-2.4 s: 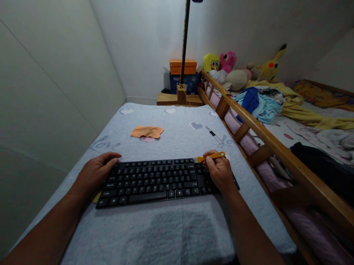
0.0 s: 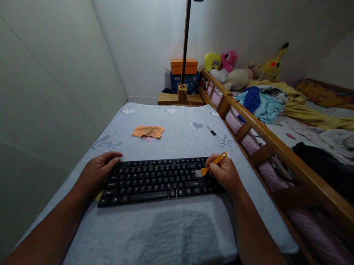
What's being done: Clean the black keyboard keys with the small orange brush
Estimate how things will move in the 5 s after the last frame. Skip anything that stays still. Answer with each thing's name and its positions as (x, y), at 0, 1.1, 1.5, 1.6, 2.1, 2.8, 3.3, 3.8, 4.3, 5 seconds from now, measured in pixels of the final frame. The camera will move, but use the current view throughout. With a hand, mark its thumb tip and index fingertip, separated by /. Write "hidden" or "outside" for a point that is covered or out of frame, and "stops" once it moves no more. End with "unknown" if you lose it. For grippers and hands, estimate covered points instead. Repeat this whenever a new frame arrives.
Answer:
small orange brush: (211, 165) (212, 172) (212, 161) (211, 158) (205, 161) (202, 160) (200, 161) (200, 162) (200, 161) (192, 163)
right hand: (210, 166)/(207, 168) (212, 175)/(209, 177) (210, 162)/(207, 163) (207, 159)/(204, 159) (201, 161)/(198, 163) (200, 161)/(195, 161) (198, 161)/(193, 163) (198, 162)/(194, 163) (198, 162)/(193, 164) (190, 163)/(184, 163)

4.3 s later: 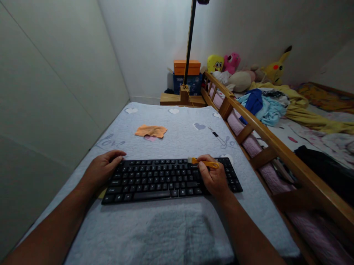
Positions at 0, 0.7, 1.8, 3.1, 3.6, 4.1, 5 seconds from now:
small orange brush: (203, 162) (195, 163) (197, 164) (192, 164) (190, 165) (200, 165) (202, 165)
right hand: (201, 162)/(196, 164) (193, 163)/(188, 163) (194, 164)/(190, 167) (190, 164)/(185, 165) (189, 167)/(183, 168) (199, 167)/(193, 168) (200, 165)/(195, 168)

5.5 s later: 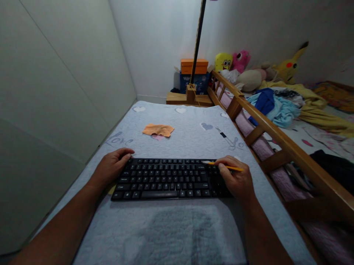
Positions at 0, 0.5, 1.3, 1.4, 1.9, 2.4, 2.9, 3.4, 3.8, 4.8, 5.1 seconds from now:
small orange brush: (222, 166) (203, 167) (222, 162) (217, 161) (199, 163) (192, 158) (197, 156) (196, 156) (197, 157) (174, 148) (178, 148)
right hand: (219, 164)/(214, 169) (202, 167)/(197, 170) (220, 160)/(215, 164) (215, 160)/(210, 164) (197, 162)/(193, 165) (188, 156)/(184, 161) (193, 151)/(191, 160) (193, 151)/(191, 161) (194, 151)/(192, 160) (169, 148)/(169, 150) (174, 148)/(173, 153)

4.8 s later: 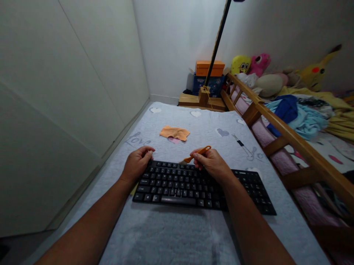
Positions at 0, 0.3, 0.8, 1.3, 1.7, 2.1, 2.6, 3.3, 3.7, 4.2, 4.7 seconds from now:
small orange brush: (195, 155) (199, 155) (198, 154) (207, 155) (209, 153) (196, 157) (209, 156) (196, 168) (202, 167) (195, 168) (209, 167)
right hand: (191, 155)/(190, 157) (195, 155)/(194, 160) (195, 153)/(193, 157) (202, 155)/(201, 160) (205, 153)/(203, 156) (193, 157)/(190, 160) (205, 156)/(204, 161) (195, 168)/(189, 171) (201, 168)/(196, 171) (196, 169)/(190, 172) (209, 168)/(204, 171)

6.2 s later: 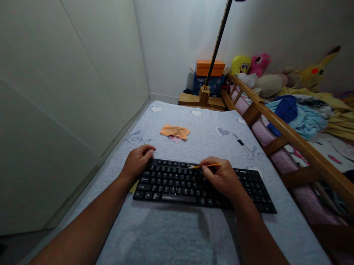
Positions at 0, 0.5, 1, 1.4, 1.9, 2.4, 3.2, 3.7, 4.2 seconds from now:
small orange brush: (205, 166) (210, 165) (204, 165) (198, 167) (204, 167) (211, 167) (200, 161) (191, 164) (190, 167)
right hand: (204, 168)/(198, 170) (210, 167)/(205, 170) (203, 166)/(197, 168) (197, 169)/(191, 170) (203, 168)/(197, 170) (210, 168)/(205, 170) (199, 164)/(192, 161) (189, 167)/(183, 165) (188, 169)/(182, 168)

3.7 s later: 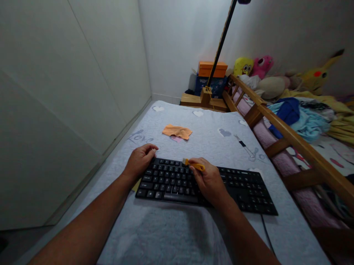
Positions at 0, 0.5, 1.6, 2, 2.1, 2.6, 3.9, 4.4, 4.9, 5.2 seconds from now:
small orange brush: (194, 164) (192, 166) (193, 167) (197, 166) (197, 165) (187, 170) (155, 152) (164, 148) (171, 148) (166, 147)
left hand: (157, 151)/(158, 151) (157, 151)/(158, 152) (157, 151)/(158, 151) (157, 152)/(158, 151) (157, 153)/(160, 151) (171, 169)/(174, 163) (157, 152)/(160, 152) (169, 145)/(168, 148) (175, 147)/(174, 150) (169, 146)/(169, 148)
right hand: (192, 167)/(186, 165) (191, 169)/(185, 167) (192, 169)/(185, 167) (197, 167)/(193, 167) (197, 167)/(193, 167) (189, 172)/(185, 174) (224, 166)/(221, 165) (219, 167)/(216, 166) (256, 163)/(254, 163) (265, 169)/(263, 168)

